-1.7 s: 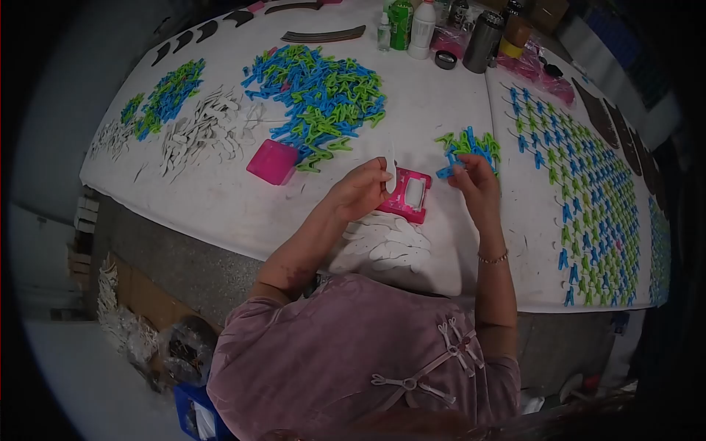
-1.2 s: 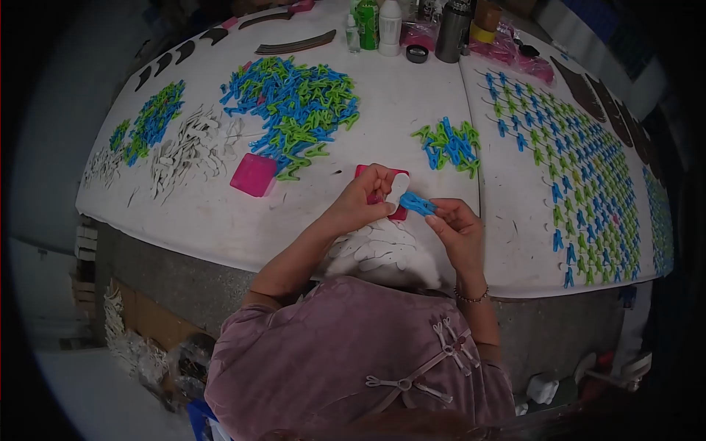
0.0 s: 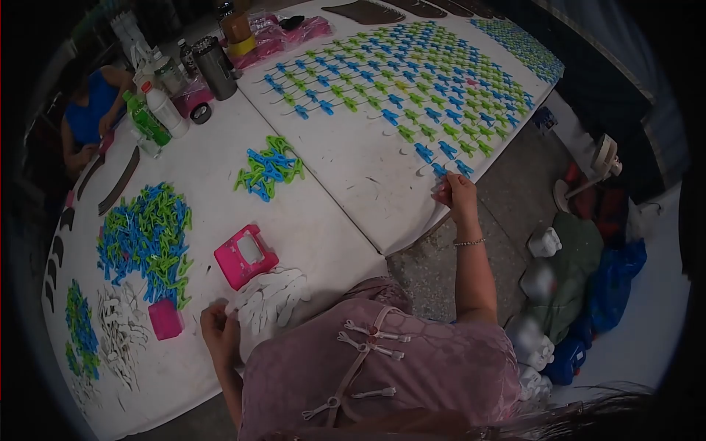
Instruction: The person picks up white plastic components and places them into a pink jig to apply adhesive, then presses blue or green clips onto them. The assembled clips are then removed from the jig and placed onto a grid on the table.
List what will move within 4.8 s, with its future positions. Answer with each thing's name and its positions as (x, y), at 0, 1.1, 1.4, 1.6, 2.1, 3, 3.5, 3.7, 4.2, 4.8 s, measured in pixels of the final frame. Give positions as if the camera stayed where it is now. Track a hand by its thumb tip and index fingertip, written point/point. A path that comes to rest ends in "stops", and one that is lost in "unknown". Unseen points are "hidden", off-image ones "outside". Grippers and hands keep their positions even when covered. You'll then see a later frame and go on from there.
flat white plastic piece: hidden (250, 300) (242, 298) (235, 296) (226, 256) (239, 252) (245, 242) (242, 240) (235, 240) (239, 251)
left hand: (234, 314)/(226, 310) (240, 322)/(230, 317) (231, 316)/(226, 316) (226, 307)/(223, 306) (210, 265)/(208, 262) (230, 264)/(226, 261) (237, 258)/(234, 256) (241, 253)/(236, 252) (235, 256)/(225, 249) (233, 263)/(225, 253)
right hand: (450, 171)/(443, 179) (310, 250)/(314, 249) (270, 277)/(266, 273) (253, 285)/(247, 282) (245, 247)/(239, 243) (256, 242)/(247, 241) (256, 237)/(243, 233) (243, 237)/(228, 229) (246, 248)/(230, 233) (253, 245)/(242, 236)

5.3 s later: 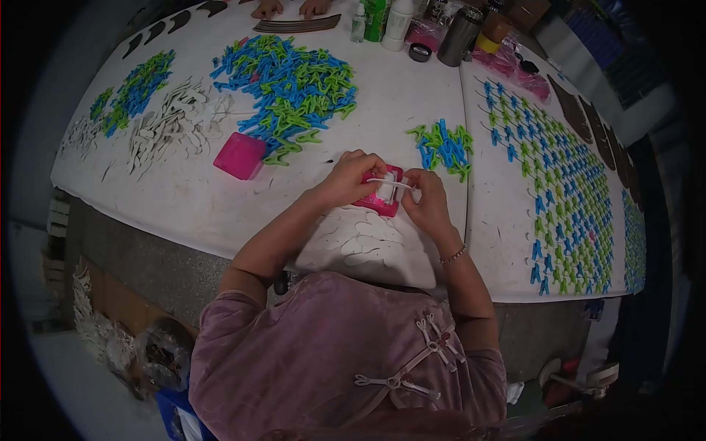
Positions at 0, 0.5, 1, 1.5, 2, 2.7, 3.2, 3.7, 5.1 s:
green plastic clip: hidden hidden (461, 170) (434, 204) (437, 211) (433, 214) (459, 220) (526, 199) (526, 189)
flat white plastic piece: (394, 184) (420, 181) (364, 164) (367, 171) (384, 178) (412, 198) (438, 201) (515, 187) (517, 177)
left hand: (378, 184)/(381, 173) (403, 185)/(405, 173) (362, 164)/(363, 151) (363, 173)/(366, 160) (371, 189)/(368, 171) (389, 210)/(389, 190) (390, 212)/(393, 187) (315, 148)/(315, 143) (316, 168)/(317, 167)
right hand: (407, 191)/(407, 176) (429, 188)/(433, 169) (463, 175)/(465, 167) (431, 218)/(428, 210) (425, 220)/(441, 211) (425, 232)/(433, 211) (427, 228)/(433, 216) (519, 199)/(512, 200) (447, 196)/(448, 201)

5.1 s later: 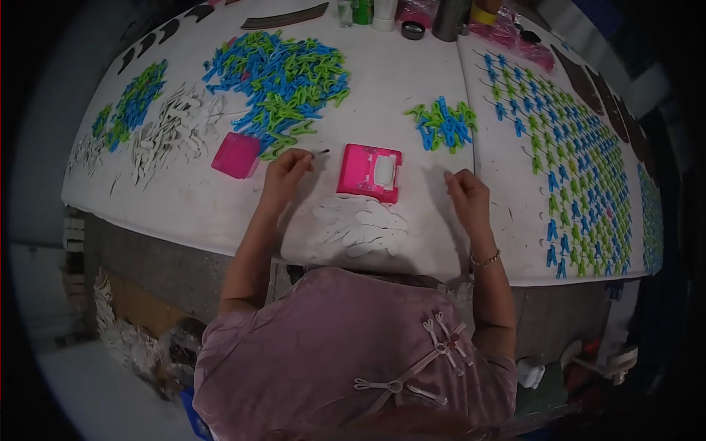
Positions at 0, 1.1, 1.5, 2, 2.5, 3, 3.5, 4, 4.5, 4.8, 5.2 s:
flat white plastic piece: hidden (341, 194) (340, 195) (353, 196) (367, 198) (371, 196) (379, 154) (371, 163) (383, 166) (390, 167) (398, 160)
left hand: (309, 159)/(311, 159) (321, 192)/(324, 186) (319, 199)/(323, 191) (327, 205)/(336, 197) (336, 202)/(345, 197) (343, 199)/(353, 190) (367, 151)/(368, 144) (356, 154)/(357, 149) (365, 168)/(365, 162) (368, 167)/(366, 162) (383, 170)/(383, 166)
right hand: (450, 177)/(452, 183) (367, 199)/(367, 192) (365, 203)/(364, 197) (370, 207)/(371, 195) (393, 215)/(386, 196) (390, 211)/(388, 194) (396, 169)/(395, 161) (383, 165)/(382, 158) (404, 173)/(400, 165) (408, 174)/(404, 165) (405, 159)/(401, 141)

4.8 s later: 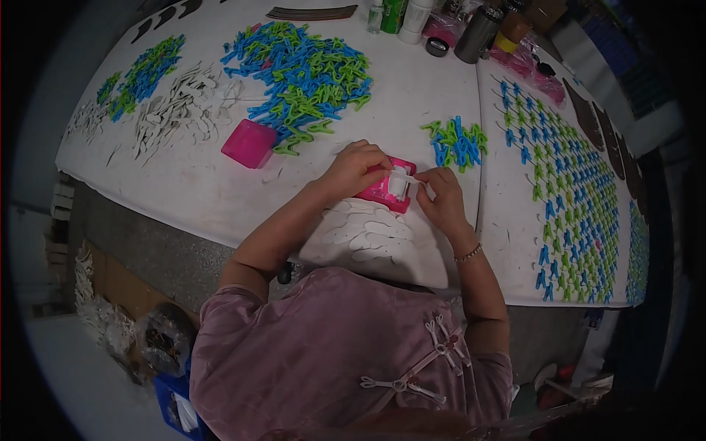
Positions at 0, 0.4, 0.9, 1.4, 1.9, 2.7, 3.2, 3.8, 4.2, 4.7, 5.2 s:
green plastic clip: hidden hidden hidden hidden hidden hidden hidden (444, 147) (443, 177) (427, 204) (446, 191)
flat white plastic piece: (407, 179) (417, 173) (401, 171) (398, 178) (406, 179) (382, 150) (357, 151) (373, 164) (386, 173) (410, 187) (422, 190)
left hand: (386, 175)/(385, 171) (400, 180)/(400, 177) (395, 177)/(398, 158) (382, 179)/(387, 166) (391, 182)/(396, 168) (382, 157)/(384, 141) (353, 163)/(364, 147) (382, 176)/(385, 153) (382, 187)/(381, 165) (404, 204)/(408, 179) (409, 202)/(415, 170)
right hand: (423, 187)/(420, 178) (425, 173)/(425, 155) (402, 181)/(405, 161) (413, 187)/(413, 171) (421, 188)/(422, 173) (445, 172)/(457, 163) (444, 165)/(452, 156) (441, 160)/(447, 151) (446, 184)/(449, 171) (434, 221)/(440, 201) (451, 208)/(453, 201)

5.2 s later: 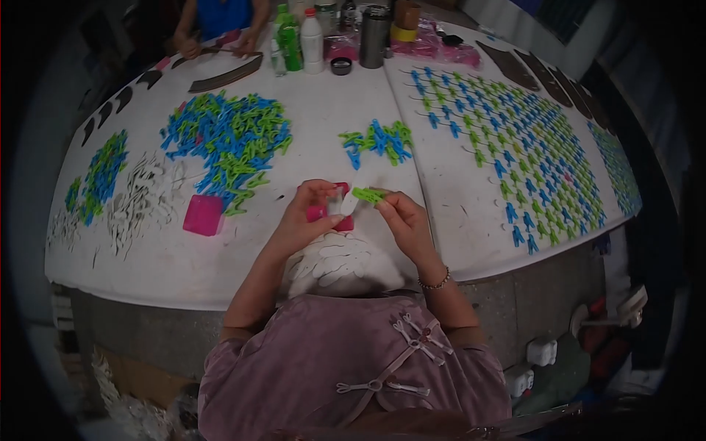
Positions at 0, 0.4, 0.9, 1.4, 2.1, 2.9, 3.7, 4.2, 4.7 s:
green plastic clip: (370, 195) (474, 179) (487, 178) stops
flat white plastic piece: (349, 203) (456, 175) (474, 173) stops
flat white plastic piece: hidden hidden hidden hidden (318, 233) (320, 198) (332, 200) (343, 192) (337, 190)
left hand: (337, 218)/(332, 189) (268, 190)/(265, 184) (269, 190)/(267, 185) (278, 216)/(274, 211) (294, 238)/(288, 235) (305, 192)/(305, 187) (314, 204)/(312, 201) (327, 202)/(325, 200) (317, 198)/(315, 194)
right hand: (379, 208)/(380, 201) (476, 183)/(468, 186) (490, 182)/(483, 181) (470, 182)/(466, 190) (353, 231)/(354, 227) (334, 199)/(331, 190) (351, 200)/(346, 194) (355, 191)/(348, 179) (354, 191)/(349, 177)

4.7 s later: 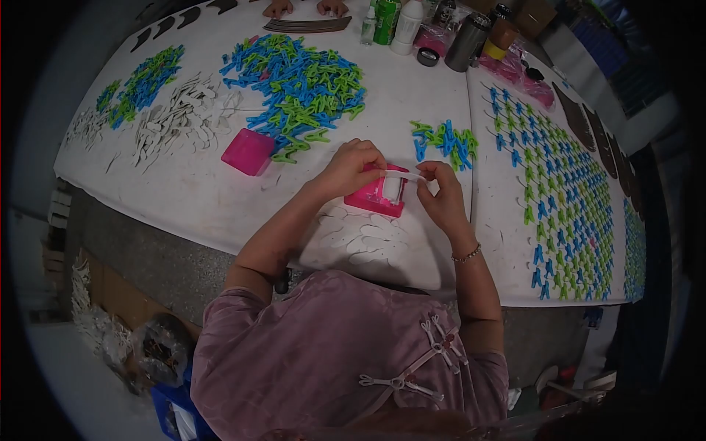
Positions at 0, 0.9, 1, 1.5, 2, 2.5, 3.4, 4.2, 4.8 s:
blue plastic clip: hidden hidden hidden hidden hidden hidden (427, 172) (422, 209) (520, 246)
flat white plastic piece: (405, 175) (409, 170) (407, 168) (390, 173) (399, 183) (418, 180) (367, 170) (411, 198) (511, 233)
left hand: (382, 175)/(381, 171) (396, 181)/(394, 177) (396, 182)/(393, 177) (384, 174)/(389, 160) (382, 182)/(385, 170) (400, 186)/(403, 175) (370, 182)/(372, 160) (401, 214)/(404, 190) (319, 215)/(317, 205)
right hand: (421, 183)/(422, 168) (414, 173)/(418, 151) (410, 179)/(415, 155) (393, 183)/(395, 165) (411, 190)/(411, 177) (430, 185)/(429, 166) (423, 171)/(429, 168) (427, 226)/(436, 205) (523, 255)/(514, 255)

